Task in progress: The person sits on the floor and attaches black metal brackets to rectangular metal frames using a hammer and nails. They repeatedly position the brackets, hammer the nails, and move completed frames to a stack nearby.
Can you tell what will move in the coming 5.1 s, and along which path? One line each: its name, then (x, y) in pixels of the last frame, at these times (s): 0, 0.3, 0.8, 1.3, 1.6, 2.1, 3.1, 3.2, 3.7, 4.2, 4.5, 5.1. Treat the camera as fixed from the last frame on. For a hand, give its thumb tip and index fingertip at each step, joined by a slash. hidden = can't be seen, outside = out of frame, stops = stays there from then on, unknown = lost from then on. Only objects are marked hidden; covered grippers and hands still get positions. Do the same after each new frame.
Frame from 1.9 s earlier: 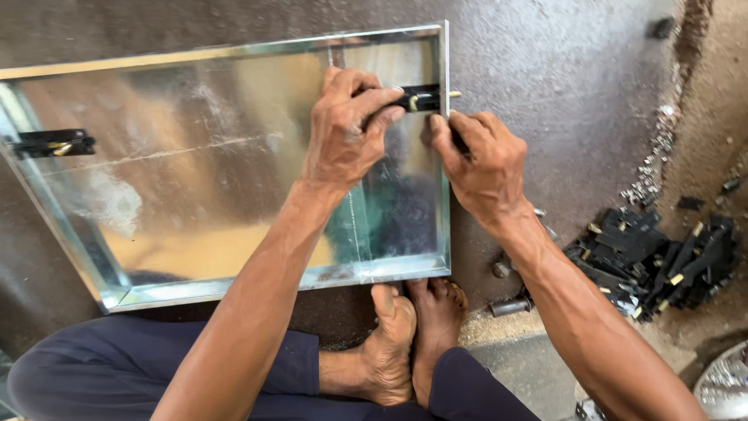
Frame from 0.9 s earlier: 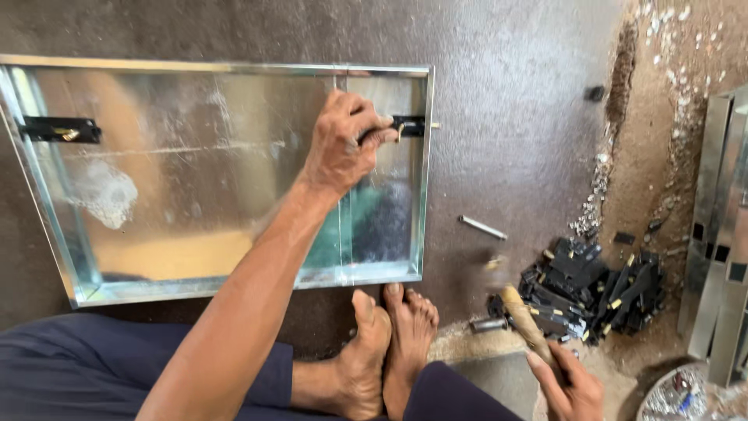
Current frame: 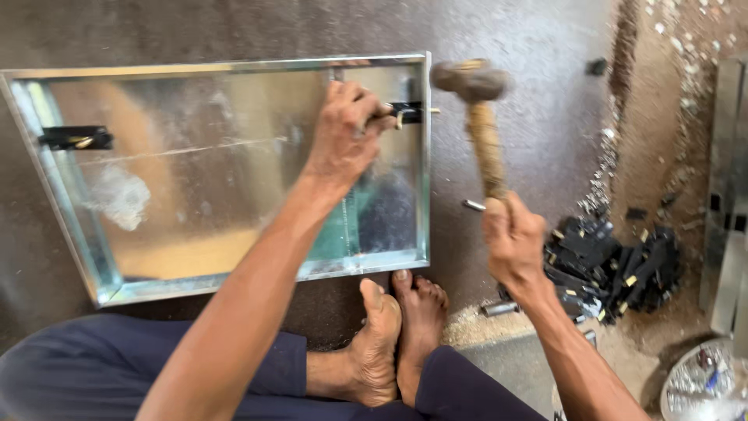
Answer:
shiny metal tray with black latches: (234, 175) (234, 175) (234, 175) (234, 175) (234, 175) (234, 175) (234, 175) (234, 175) (234, 175) (234, 175) (234, 175) (199, 166)
wooden-handled hammer: (484, 140) (606, 176) (494, 232) (482, 181) (493, 192) (593, 216) (549, 260) (465, 168) (469, 202) (533, 312) (533, 312) hidden
thin silver punch: (473, 206) (493, 215) (413, 79) (413, 112) (408, 130) (531, 248) stops
thick dark steel punch: (499, 309) (499, 309) (499, 309) (499, 309) (499, 309) (476, 245) (415, 80) (418, 82) (406, 87) hidden hidden hidden
black latch with brass bolt: (403, 112) (405, 110) (405, 110) (405, 110) (405, 110) (405, 110) (405, 110) (405, 110) (405, 110) (405, 110) (405, 110) (394, 94)
left hand: (388, 119)/(384, 105) (464, 204)/(478, 196) (413, 82)/(416, 77) (404, 112)/(415, 103) (402, 119)/(413, 115) (485, 326)/(487, 308) (397, 83)/(414, 72) (397, 78)/(412, 66) (401, 89)/(411, 69) (418, 108)/(421, 93) (325, 253)/(325, 224) (265, 301)/(256, 299)
right hand: (497, 201)/(495, 220) (580, 243)/(560, 262) (505, 280)/(494, 297) (507, 239)/(504, 258) (512, 244)/(512, 265) (573, 276)/(555, 295) (491, 232)/(482, 249) (488, 229)/(480, 247) (480, 258)/(479, 252) (585, 241)/(590, 238) (593, 180)/(600, 177) (464, 202)/(464, 190)

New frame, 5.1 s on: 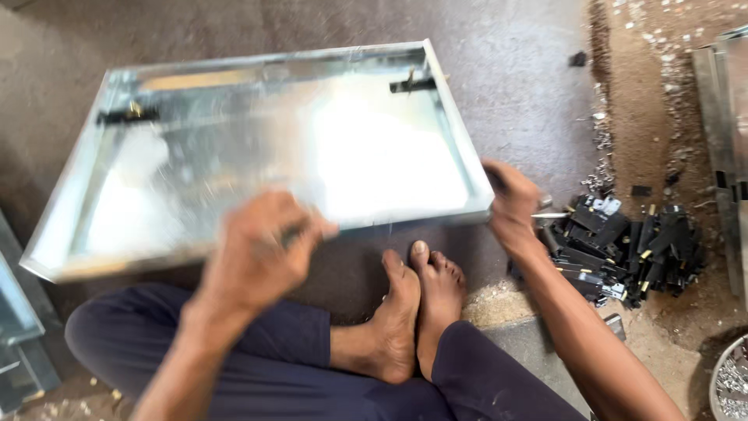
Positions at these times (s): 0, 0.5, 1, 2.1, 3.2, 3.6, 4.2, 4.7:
shiny metal tray with black latches: (267, 158) (265, 177) (309, 140) stops
wooden-handled hammer: hidden hidden (565, 250) (474, 154) (473, 150) (456, 150) (695, 166) (623, 183)
thin silver punch: (549, 215) (549, 215) (549, 215) (549, 215) (549, 215) (549, 215) (565, 199) (426, 50)
black latch with brass bolt: (413, 84) (387, 95) (419, 68) stops
left hand: (321, 228)/(314, 227) (339, 232)/(321, 241) (382, 218)/(373, 211) (418, 91)/(392, 45) (418, 94)/(389, 50) (419, 97)/(390, 44) (534, 214)/(547, 199) (436, 78)/(440, 54)
right hand: (485, 174)/(483, 163) (471, 199)/(477, 186) (570, 292)/(587, 286) (484, 207)/(491, 233) (485, 201)/(488, 222) (482, 206)/(488, 229) (642, 231)/(615, 248) (595, 249)/(571, 267)

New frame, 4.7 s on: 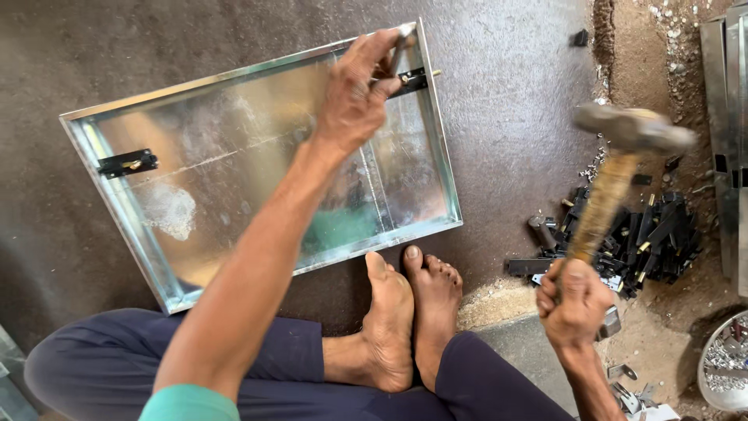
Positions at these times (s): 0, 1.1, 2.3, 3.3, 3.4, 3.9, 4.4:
shiny metal tray with black latches: (275, 166) (275, 166) (275, 166) (172, 290) (151, 328) outside outside
wooden-handled hammer: (605, 199) (460, 155) (499, 175) (531, 267) stops
thin silver punch: (397, 49) (380, 81) outside hidden hidden hidden hidden
black latch with brass bolt: (408, 82) (408, 82) (408, 82) (255, 234) (244, 307) hidden hidden
left hand: (409, 79)/(414, 51) (379, 68)/(387, 61) (406, 20)/outside (271, 304)/(294, 293) (230, 305)/(239, 289) outside outside
right hand: (575, 268)/(549, 282) (479, 216)/(485, 232) (519, 239)/(519, 255) (385, 288)/(380, 264) (382, 306)/(371, 282) (306, 328)/(295, 314) (289, 326)/(292, 308)

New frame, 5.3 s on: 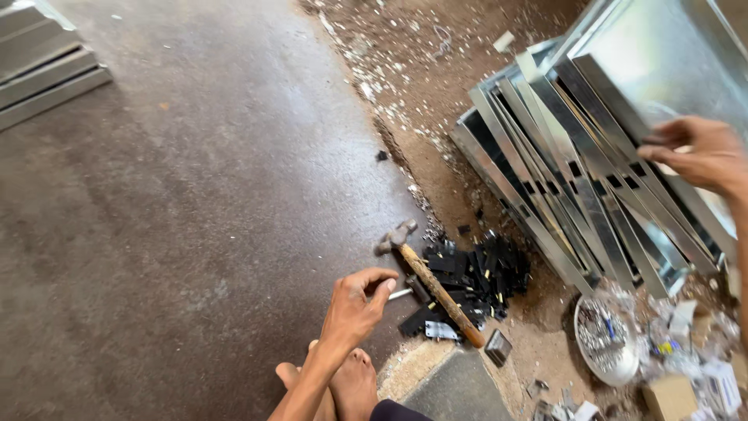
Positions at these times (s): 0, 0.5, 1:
plain shiny metal tray: (672, 105) (360, 127) (210, 262)
left hand: (390, 283)/(393, 275) (339, 294)/(340, 250) outside
right hand: (643, 160)/(660, 143) (363, 277)/(353, 265) (241, 398)/(207, 379)

